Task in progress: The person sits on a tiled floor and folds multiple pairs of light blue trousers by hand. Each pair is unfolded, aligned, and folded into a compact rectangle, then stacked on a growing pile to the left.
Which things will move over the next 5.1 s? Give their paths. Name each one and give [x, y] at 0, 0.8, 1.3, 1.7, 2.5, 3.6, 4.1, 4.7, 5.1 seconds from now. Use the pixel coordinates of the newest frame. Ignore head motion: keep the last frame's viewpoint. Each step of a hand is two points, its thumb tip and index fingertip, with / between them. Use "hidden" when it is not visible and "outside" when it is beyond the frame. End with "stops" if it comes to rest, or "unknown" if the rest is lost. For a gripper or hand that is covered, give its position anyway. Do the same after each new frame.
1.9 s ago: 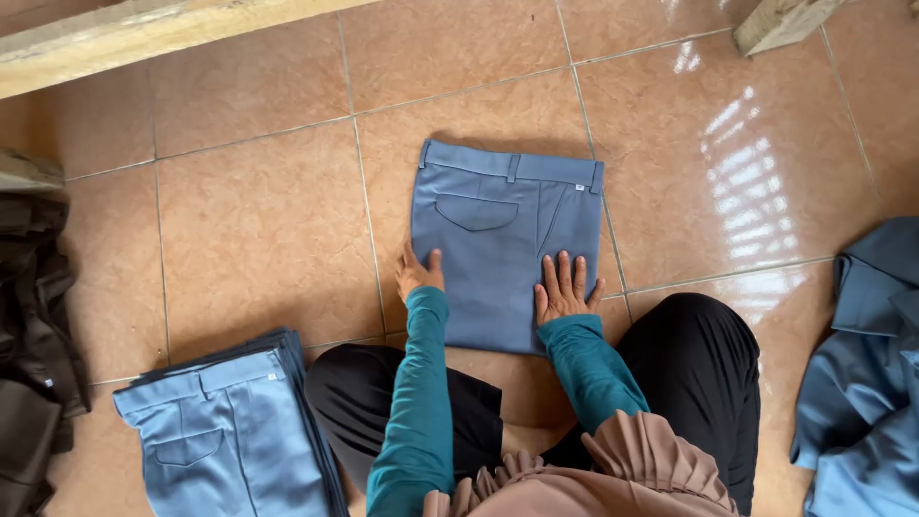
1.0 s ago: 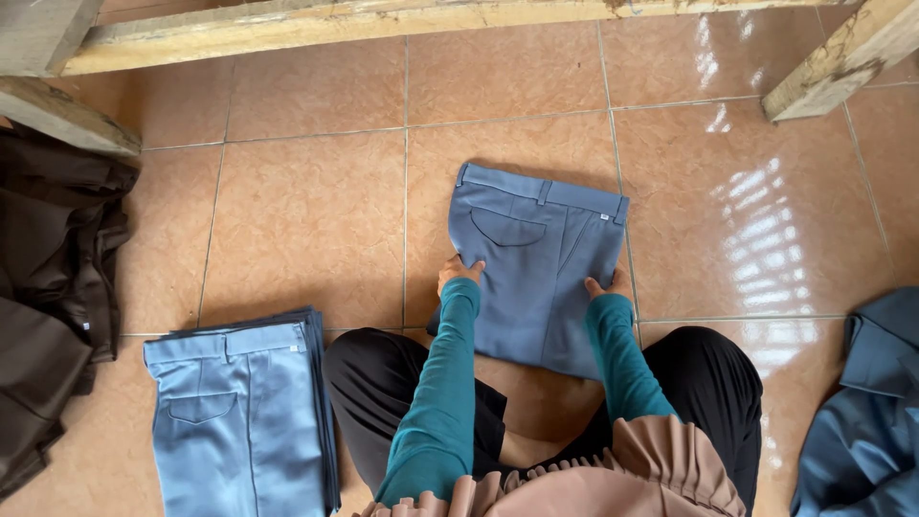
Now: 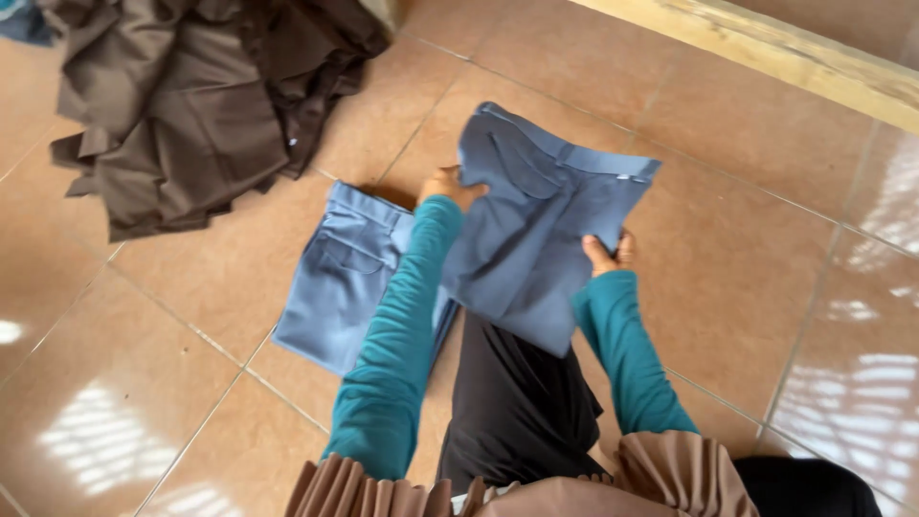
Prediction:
light blue trousers: [543, 227] [379, 294] [377, 294] [364, 294] stops
left hand: [486, 188]/[463, 176] [332, 284]/[306, 282] [330, 285]/[292, 263] [421, 270]/[398, 250] [439, 271]/[416, 254] [528, 248]/[511, 221] [722, 337]/[721, 304] outside outside
right hand: [580, 224]/[613, 218] [429, 315]/[465, 303] [425, 324]/[459, 300] [440, 255]/[442, 225] [442, 265]/[443, 231] [531, 250]/[552, 223] [722, 334]/[758, 329] outside outside

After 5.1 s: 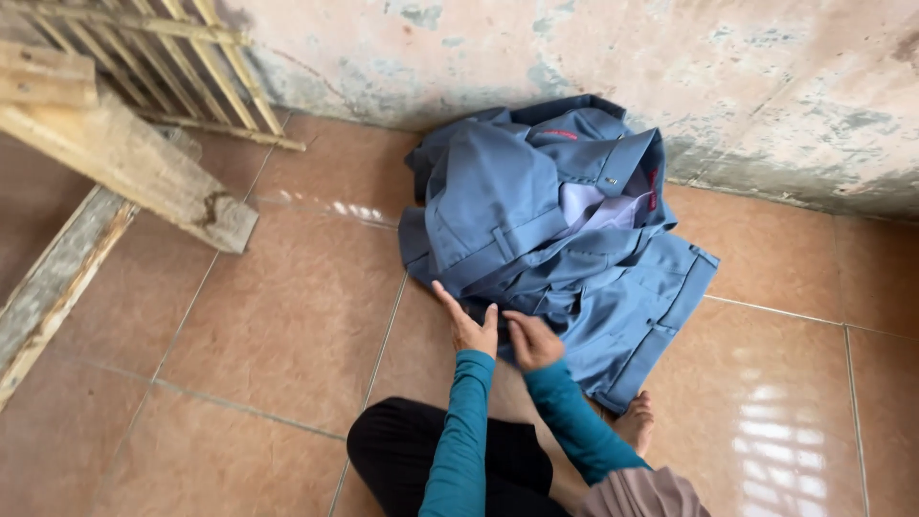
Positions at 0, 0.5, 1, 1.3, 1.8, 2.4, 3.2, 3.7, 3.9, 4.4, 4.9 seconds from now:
light blue trousers: [517, 194] [510, 208] [513, 218] [512, 219] [501, 210] [495, 224] [481, 271] [370, 337] [332, 394] [292, 464] [291, 457]
left hand: [493, 305]/[435, 283] [403, 285]/[389, 272] [368, 328]/[355, 334] [408, 335]/[383, 338] [431, 367]/[422, 343] [314, 355]/[299, 345] [271, 377]/[274, 375] outside outside outside outside
right hand: [511, 325]/[504, 314] [580, 274]/[590, 244] [432, 331]/[419, 324] [413, 305]/[379, 284] [359, 240]/[361, 239] [349, 353]/[356, 335] [433, 341]/[430, 336] [322, 406]/[323, 404] [301, 470]/[302, 464] outside [305, 506]/[299, 489]

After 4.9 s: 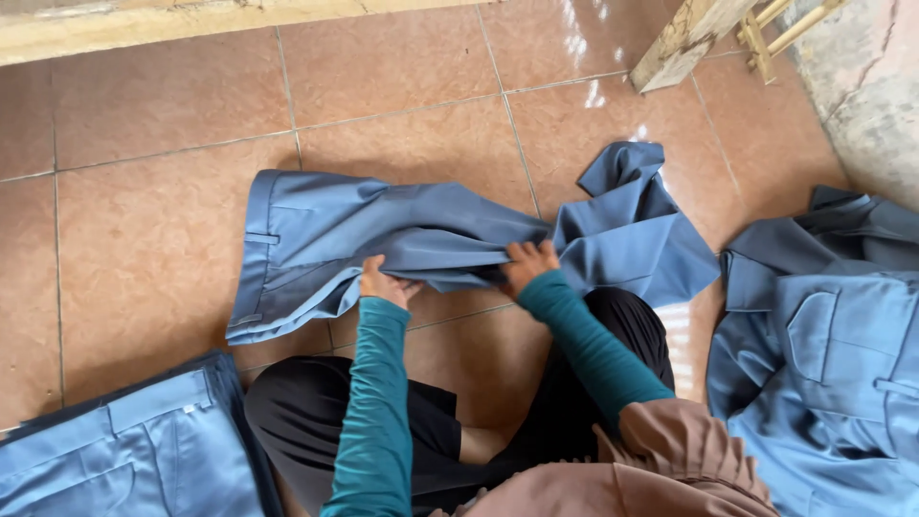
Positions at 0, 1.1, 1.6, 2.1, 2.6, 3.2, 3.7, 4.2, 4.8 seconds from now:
light blue trousers: [481, 241] [366, 269] [371, 265] [382, 253] [383, 249] [371, 257] [382, 237] [380, 249] [366, 240]
left hand: [380, 256]/[394, 256] [344, 292]/[326, 272] [406, 300]/[389, 272] [430, 312]/[426, 279] [424, 312]/[417, 281] [467, 327]/[462, 334] [373, 268]/[387, 262] [391, 294]/[395, 307] [437, 238]/[423, 210]
right hand: [500, 285]/[509, 272] [524, 270]/[525, 257] [552, 241]/[581, 216] [557, 251]/[572, 218] [520, 219]/[525, 185] [548, 255]/[574, 247] [587, 212]/[598, 186] [572, 258]/[588, 232] [438, 241]/[441, 214]

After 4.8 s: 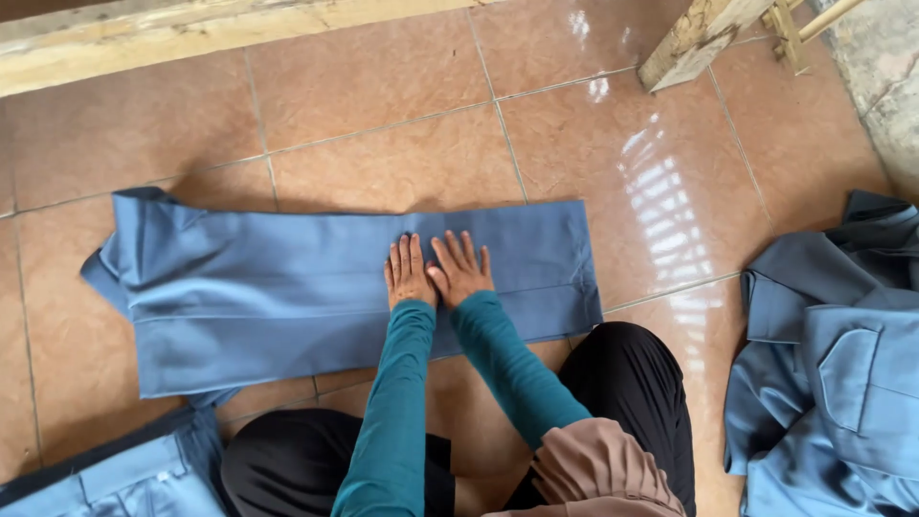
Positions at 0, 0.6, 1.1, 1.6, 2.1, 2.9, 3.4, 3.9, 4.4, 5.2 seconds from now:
light blue trousers: [359, 292] [359, 292] [359, 292] [356, 271] [356, 266] [353, 272] [359, 269] [358, 272] [422, 260] [397, 269]
left hand: [429, 266]/[413, 237] [411, 234]/[384, 209] [394, 280]/[373, 254] [416, 337]/[413, 321] [408, 329]/[403, 329] [385, 334]/[383, 331] [387, 343]/[385, 339] [405, 287]/[392, 267] [512, 282]/[498, 258] [452, 253]/[474, 248]
right hand: [430, 270]/[433, 239] [530, 215]/[548, 192] [546, 266]/[567, 245] [580, 284]/[599, 275] [590, 273]/[604, 268] [578, 285]/[592, 273] [584, 293]/[591, 274] [571, 273]/[589, 269] [696, 239]/[683, 216] [478, 256]/[493, 235]

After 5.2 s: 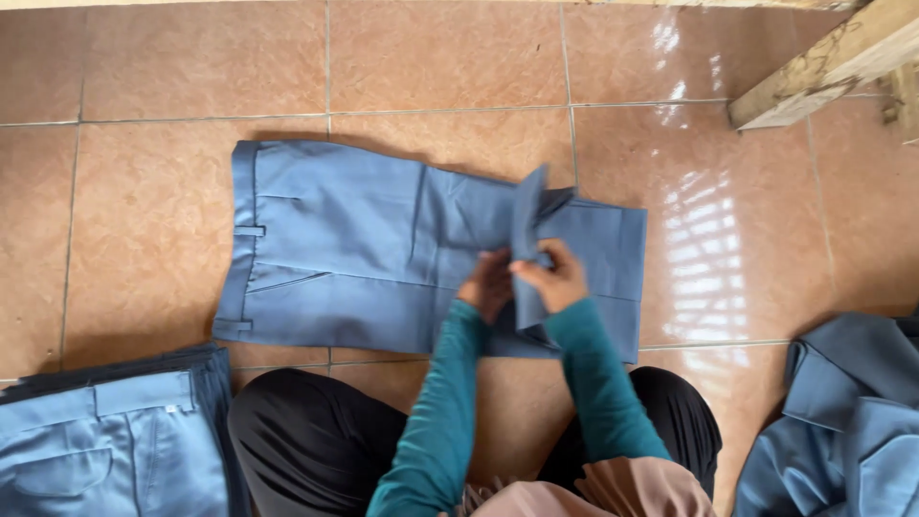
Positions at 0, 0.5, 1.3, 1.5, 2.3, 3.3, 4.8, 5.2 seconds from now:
light blue trousers: [431, 258] [423, 256] [426, 253] [426, 253] [426, 253] [491, 305] [484, 277] [492, 287]
left hand: [486, 253]/[507, 252] [456, 273]/[429, 230] [529, 295]/[532, 263] [503, 285]/[491, 254] [504, 261]/[494, 231] [531, 344]/[525, 308] [412, 307]/[394, 296] [425, 347]/[402, 322]
right hand: [513, 262]/[533, 245] [522, 261]/[523, 246] [540, 286]/[558, 260] [580, 288]/[610, 271] [594, 262]/[611, 243] [717, 341]/[736, 328] [520, 352]/[518, 307] [543, 353]/[524, 310]

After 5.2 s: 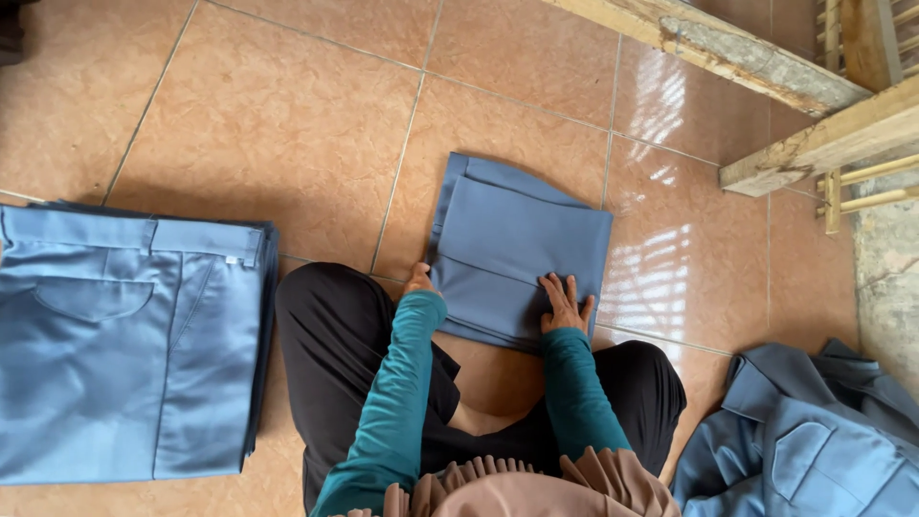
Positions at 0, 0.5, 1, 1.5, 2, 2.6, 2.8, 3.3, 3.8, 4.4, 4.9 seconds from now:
left hand: [439, 297]/[422, 271] [444, 295]/[440, 244] [493, 269]/[491, 241] [490, 269]/[492, 239] [490, 267]/[494, 236] [494, 266]/[497, 237] [494, 267]/[497, 237] [496, 270]/[499, 239] [490, 270]/[493, 240] [493, 264]/[493, 235] [484, 263]/[482, 237]
right hand: [548, 319]/[542, 278] [547, 310]/[548, 272] [543, 284]/[555, 262] [504, 255]/[510, 229] [487, 232]/[494, 205] [555, 225]/[564, 211] [561, 235]/[577, 225] [618, 223]/[626, 219] [486, 285]/[504, 260] [533, 305]/[559, 285] [553, 295]/[573, 279]

